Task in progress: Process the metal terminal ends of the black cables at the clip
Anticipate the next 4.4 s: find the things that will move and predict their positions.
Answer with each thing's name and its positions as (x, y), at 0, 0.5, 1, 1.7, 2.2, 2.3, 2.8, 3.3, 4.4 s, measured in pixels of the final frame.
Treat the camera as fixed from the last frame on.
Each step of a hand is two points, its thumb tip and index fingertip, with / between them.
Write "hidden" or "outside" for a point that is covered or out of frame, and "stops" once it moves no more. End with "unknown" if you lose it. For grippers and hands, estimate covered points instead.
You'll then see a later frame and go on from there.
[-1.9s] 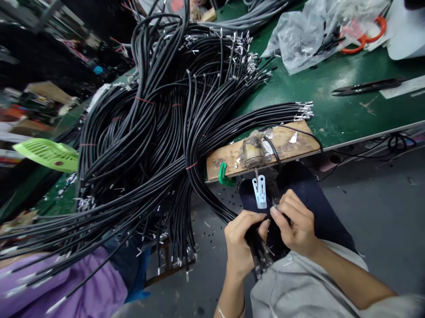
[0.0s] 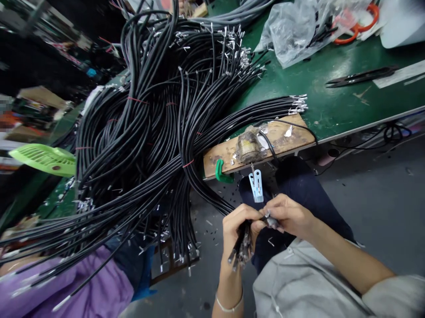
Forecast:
left hand: (268, 223)/(265, 225) (260, 219)/(255, 223) (262, 210)/(262, 213) (264, 220)/(263, 216) (262, 219)/(266, 218) (263, 212)/(266, 212) (261, 217)/(260, 215) (258, 236)/(250, 230) (267, 219)/(272, 221)
right hand: (266, 211)/(274, 226) (252, 178)/(251, 191) (267, 169)/(256, 189) (257, 213)/(276, 221) (260, 172)/(246, 188) (257, 172)/(245, 185) (273, 176)/(262, 184) (271, 201)/(272, 206) (267, 200)/(277, 216)

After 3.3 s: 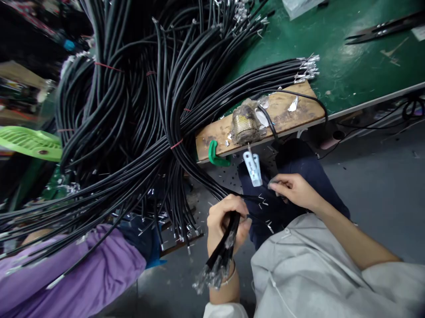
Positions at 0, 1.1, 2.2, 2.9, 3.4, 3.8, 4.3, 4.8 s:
left hand: (254, 221)/(247, 216) (265, 203)/(270, 205) (259, 197)/(262, 211) (266, 200)/(265, 203) (257, 192)/(259, 194) (259, 202)/(262, 201) (262, 205)/(263, 201) (254, 196)/(258, 208)
right hand: (270, 185)/(271, 190) (266, 184)/(276, 201) (258, 189)/(262, 192) (263, 174)/(270, 178) (253, 150)/(246, 168) (278, 157)/(270, 168) (264, 197)/(262, 201) (265, 187)/(259, 200)

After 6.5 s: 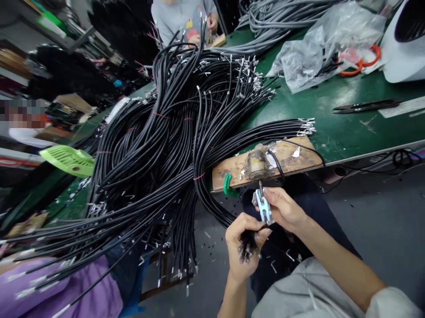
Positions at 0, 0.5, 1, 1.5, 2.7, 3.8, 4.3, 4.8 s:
left hand: (268, 228)/(265, 233) (269, 237)/(270, 238) (269, 238)/(267, 239) (274, 239)/(272, 247) (264, 233)/(267, 244) (259, 229)/(265, 243) (271, 238)/(269, 240) (268, 229)/(268, 231)
right hand: (264, 190)/(257, 204) (278, 216)/(280, 220) (274, 216)/(273, 224) (269, 218)/(282, 233) (275, 220)/(277, 217) (262, 223)/(268, 228) (271, 221)/(276, 224) (265, 189)/(257, 206)

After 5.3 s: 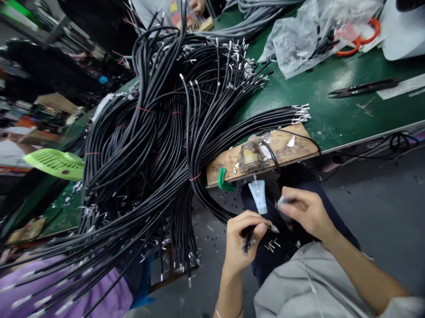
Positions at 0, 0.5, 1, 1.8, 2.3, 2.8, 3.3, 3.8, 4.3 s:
left hand: (266, 225)/(270, 229) (264, 229)/(271, 226) (261, 223)/(264, 227) (263, 226)/(265, 234) (264, 232)/(259, 235) (264, 223)/(263, 225) (268, 229)/(265, 230) (260, 225)/(263, 233) (268, 226)/(268, 234)
right hand: (275, 209)/(275, 209) (273, 224)/(272, 226) (267, 213)/(264, 221) (264, 221)/(266, 222) (261, 183)/(258, 198) (269, 177)/(257, 194) (265, 224)/(263, 228) (262, 214)/(258, 218) (266, 218)/(267, 214)

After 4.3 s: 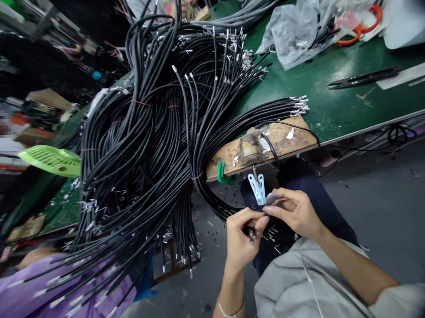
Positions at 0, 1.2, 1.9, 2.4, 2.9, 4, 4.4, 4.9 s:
left hand: (267, 217)/(267, 225) (256, 214)/(257, 226) (261, 219)/(264, 230) (263, 221)/(259, 224) (261, 213)/(261, 217) (257, 214)/(260, 235) (265, 217)/(261, 231) (260, 217)/(260, 228)
right hand: (265, 209)/(266, 205) (268, 224)/(262, 229) (269, 213)/(275, 232) (262, 174)/(250, 188) (267, 170)/(254, 189) (267, 206)/(260, 208) (262, 204)/(262, 205) (264, 211)/(259, 209)

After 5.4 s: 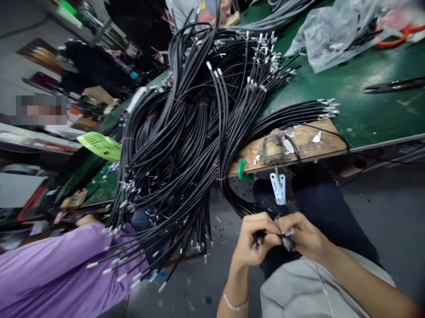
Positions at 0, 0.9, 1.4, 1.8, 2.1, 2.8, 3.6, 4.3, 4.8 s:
left hand: (283, 242)/(282, 244) (279, 215)/(274, 215) (283, 214)/(281, 216) (283, 224)/(282, 228) (274, 217)/(276, 238) (279, 218)/(276, 220) (289, 222)/(283, 222) (280, 217)/(282, 223) (287, 220)/(288, 228)
right hand: (287, 232)/(289, 250) (270, 176)/(291, 192) (277, 172)/(290, 192) (293, 208)/(290, 211) (280, 222)/(280, 226) (274, 177)/(276, 193) (279, 223)/(281, 221) (286, 207)/(283, 208) (288, 206)/(286, 200)

